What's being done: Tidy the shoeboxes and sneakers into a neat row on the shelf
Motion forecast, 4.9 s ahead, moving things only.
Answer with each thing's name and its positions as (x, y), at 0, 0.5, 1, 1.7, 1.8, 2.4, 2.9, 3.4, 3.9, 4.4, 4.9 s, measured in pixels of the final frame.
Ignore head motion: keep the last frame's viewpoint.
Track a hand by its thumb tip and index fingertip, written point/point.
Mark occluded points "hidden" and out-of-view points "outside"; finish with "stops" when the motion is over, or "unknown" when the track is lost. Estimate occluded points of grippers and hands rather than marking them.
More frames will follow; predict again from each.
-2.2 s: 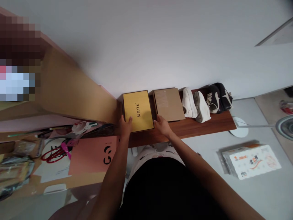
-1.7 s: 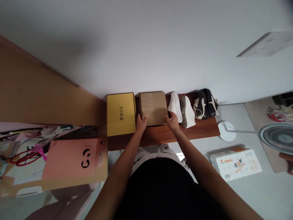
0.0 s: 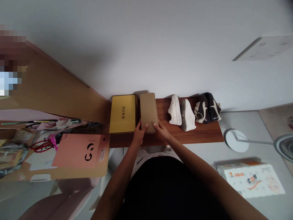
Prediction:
brown cardboard shoebox: (149, 112) (152, 113) (159, 112) (154, 112) (154, 112) (153, 111) stops
white sneaker: (188, 116) (188, 116) (188, 116) (188, 116) (188, 116) (188, 116) (188, 116) (186, 115) (189, 112) (184, 108) (183, 108)

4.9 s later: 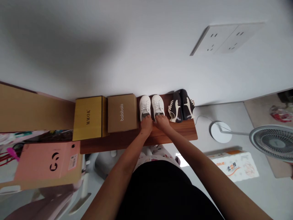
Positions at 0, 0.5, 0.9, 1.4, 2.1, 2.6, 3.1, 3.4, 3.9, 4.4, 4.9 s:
white sneaker: (145, 109) (146, 111) (146, 111) (146, 111) (146, 111) (146, 111) (146, 111) (146, 111) (146, 111) (146, 111) (152, 109)
white sneaker: (158, 108) (159, 110) (159, 110) (159, 110) (159, 110) (159, 110) (159, 110) (159, 110) (159, 110) (159, 110) (165, 112)
left hand: (152, 120)/(151, 118) (177, 124)/(174, 119) (179, 122)/(178, 119) (179, 118)/(179, 117) (173, 124)/(173, 125) (90, 136)/(93, 136) unknown
right hand: (155, 122)/(157, 121) (185, 117)/(189, 115) (186, 119)/(190, 117) (185, 120)/(187, 119) (180, 123)/(182, 118) (127, 129)/(127, 131) (119, 136)/(131, 132) (123, 137)/(120, 135) (125, 135)/(123, 134) (147, 134)/(147, 128) (166, 119)/(164, 121)

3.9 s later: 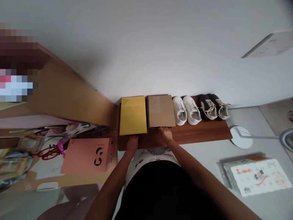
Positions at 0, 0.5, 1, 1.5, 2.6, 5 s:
white sneaker: (179, 110) (179, 110) (185, 107) stops
white sneaker: (192, 110) (192, 110) (200, 110) (199, 114) stops
black sneaker with cream laces: (220, 106) (220, 106) (220, 106) (220, 106) hidden (214, 109)
left hand: (135, 141)/(140, 136) (149, 141)/(148, 135) (186, 117)/(185, 115) (188, 118)/(184, 113) unknown
right hand: (162, 131)/(159, 131) (187, 129)/(185, 125) (203, 116)/(201, 118) (206, 123)/(207, 125) unknown

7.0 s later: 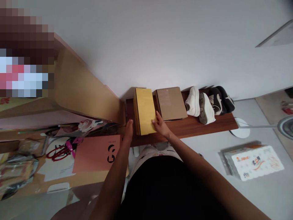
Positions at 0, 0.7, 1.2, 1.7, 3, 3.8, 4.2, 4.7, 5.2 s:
left hand: (132, 121)/(132, 119) (131, 122)/(131, 120) (133, 122)/(130, 119) (133, 121)/(129, 118) (163, 112)/(162, 110) (170, 115)/(163, 111) (166, 116)/(162, 113) (165, 116)/(164, 117) (166, 116)/(160, 114)

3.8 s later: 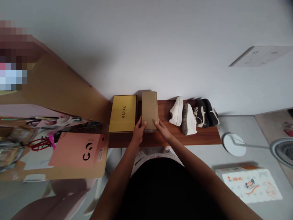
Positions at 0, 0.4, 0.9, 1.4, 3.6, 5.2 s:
brown cardboard shoebox: (150, 111) (151, 112) (158, 112) (154, 111) (152, 111) (152, 111)
white sneaker: (189, 120) (189, 120) (189, 120) (189, 120) (188, 120) (185, 111)
left hand: (146, 122)/(142, 117) (144, 122)/(144, 119) (148, 122)/(148, 123) (146, 123)/(142, 120) (177, 122)/(174, 120) (189, 123)/(187, 119)

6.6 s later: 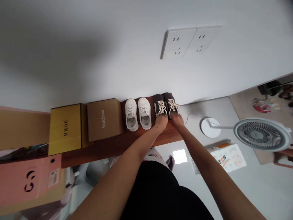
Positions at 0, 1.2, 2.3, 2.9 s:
black sneaker with cream laces: (160, 107) (157, 112) stops
black sneaker with cream laces: (172, 106) (165, 111) stops
left hand: (166, 122)/(166, 119) (59, 151)/(60, 151) (80, 156)/(85, 152) (83, 157)/(88, 153)
right hand: (170, 120)/(171, 118) (110, 134)/(113, 134) (107, 143)/(107, 142) (108, 141)/(108, 141)

